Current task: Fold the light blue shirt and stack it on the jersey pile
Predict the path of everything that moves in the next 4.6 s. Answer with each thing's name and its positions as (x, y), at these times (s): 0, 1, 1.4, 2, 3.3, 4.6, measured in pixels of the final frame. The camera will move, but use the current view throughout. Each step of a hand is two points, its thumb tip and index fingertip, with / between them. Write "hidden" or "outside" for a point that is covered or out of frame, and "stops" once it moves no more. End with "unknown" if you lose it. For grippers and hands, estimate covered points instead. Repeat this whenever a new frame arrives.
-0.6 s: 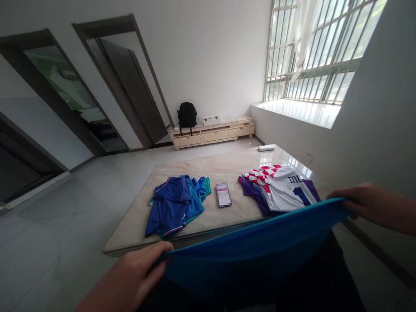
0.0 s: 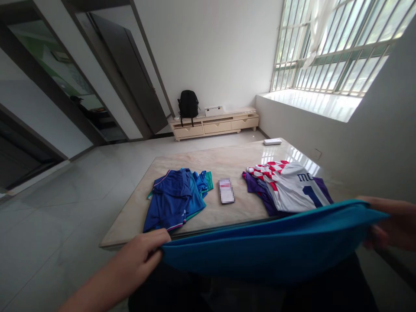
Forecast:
light blue shirt with white print: (266, 247) (248, 246) (261, 249) (261, 255) (254, 253) (257, 257)
left hand: (169, 251)/(170, 261) (175, 227)/(178, 233) (188, 260)/(186, 271) (181, 247)/(185, 243) (240, 261)/(241, 250) (252, 271)/(260, 266)
right hand: (357, 207)/(366, 223) (321, 207)/(318, 210) (326, 222)/(329, 225) (335, 207)/(359, 225) (275, 256)/(267, 255) (255, 262)/(266, 267)

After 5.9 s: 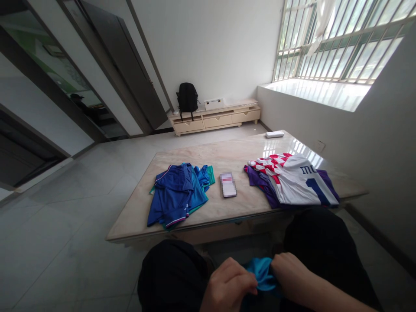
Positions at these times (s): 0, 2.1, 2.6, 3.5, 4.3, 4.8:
light blue shirt with white print: (261, 276) (247, 261) (242, 262) (243, 262) (249, 257) (263, 250)
left hand: (253, 285)/(261, 290) (200, 272)/(211, 270) (198, 275)/(209, 275) (197, 276)/(209, 274) (201, 256)/(209, 244) (211, 241)/(222, 238)
right hand: (278, 281)/(277, 281) (288, 244)/(284, 241) (290, 242)/(277, 242) (291, 242)/(280, 244) (293, 256)/(301, 261) (311, 245)/(310, 247)

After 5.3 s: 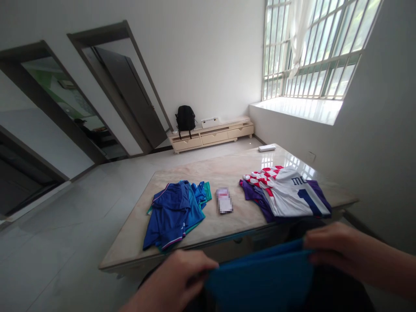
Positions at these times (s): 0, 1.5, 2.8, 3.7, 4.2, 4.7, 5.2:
light blue shirt with white print: (261, 279) (275, 229) (256, 189) (269, 150) (285, 167) (260, 195) (274, 214)
left hand: (207, 268)/(225, 268) (244, 284)/(255, 290) (246, 213)/(250, 213) (244, 146)/(245, 139) (253, 138)/(256, 135) (248, 167)/(249, 166) (275, 171)/(278, 170)
right hand: (307, 250)/(313, 260) outside (275, 202)/(277, 204) (308, 128)/(307, 128) (343, 132)/(342, 130) (311, 199)/(311, 198) (327, 208)/(331, 210)

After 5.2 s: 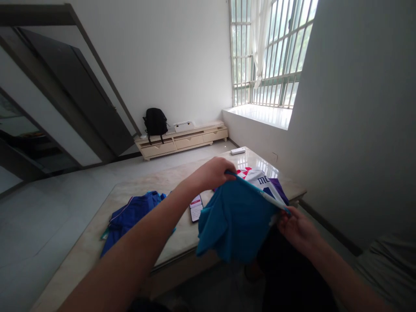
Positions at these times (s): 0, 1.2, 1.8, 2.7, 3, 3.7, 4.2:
light blue shirt with white print: (237, 218) (247, 173) (202, 151) (242, 140) (249, 178) (247, 189) (242, 191)
left hand: (234, 177)/(237, 176) (268, 196)/(274, 201) (186, 146)/(184, 146) (224, 154)/(223, 155) (239, 200)/(240, 203) (247, 225)/(246, 225) (147, 238)/(147, 234)
right hand: (281, 205)/(283, 206) (228, 187)/(229, 188) (236, 130)/(235, 131) (265, 147)/(265, 144) (273, 196)/(274, 191) unknown

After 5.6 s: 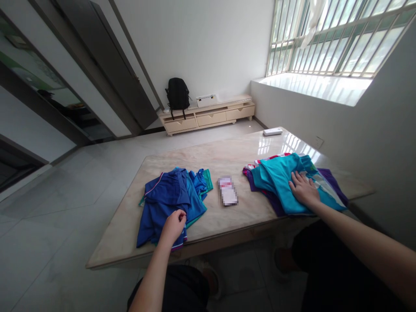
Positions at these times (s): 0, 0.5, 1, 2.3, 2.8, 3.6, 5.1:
dark blue jersey with striped trim: (162, 206) (156, 205) (207, 215) (217, 213) (216, 218) (222, 221) (230, 230)
left hand: (184, 217)/(186, 217) (179, 208)/(180, 208) (222, 243)/(224, 239) (209, 222)/(209, 226) (222, 253)/(222, 218) (210, 222)/(212, 229) (223, 231)/(227, 229)
right hand: (290, 181)/(292, 173) (282, 172)/(283, 163) (221, 227)/(210, 235) (225, 247)/(217, 235) (227, 228)/(220, 224) (224, 243)/(221, 236) (254, 233)/(247, 228)

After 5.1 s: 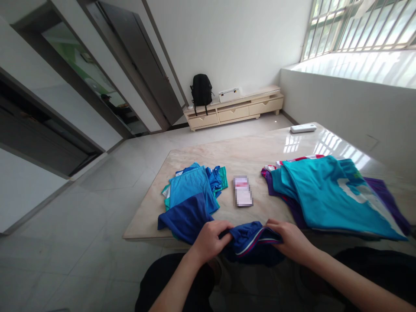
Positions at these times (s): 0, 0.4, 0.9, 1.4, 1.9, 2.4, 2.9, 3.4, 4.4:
dark blue jersey with striped trim: (234, 238) (213, 244) (282, 263) (280, 254) (248, 284) (268, 289) (257, 308) outside outside
left hand: (233, 233)/(236, 232) (249, 236)/(254, 237) (263, 272)/(263, 270) (246, 258)/(250, 259) (256, 270)/(268, 274) (259, 289)/(259, 268) (226, 272)/(231, 268) (250, 306)/(257, 299) outside/(255, 295)
right hand: (266, 242)/(259, 235) (245, 249)/(238, 215) (289, 240)/(276, 237) (305, 210)/(301, 208) (261, 302)/(242, 234) (270, 271)/(259, 265) (274, 289)/(264, 278) outside/(264, 269) (331, 290)/(310, 263)

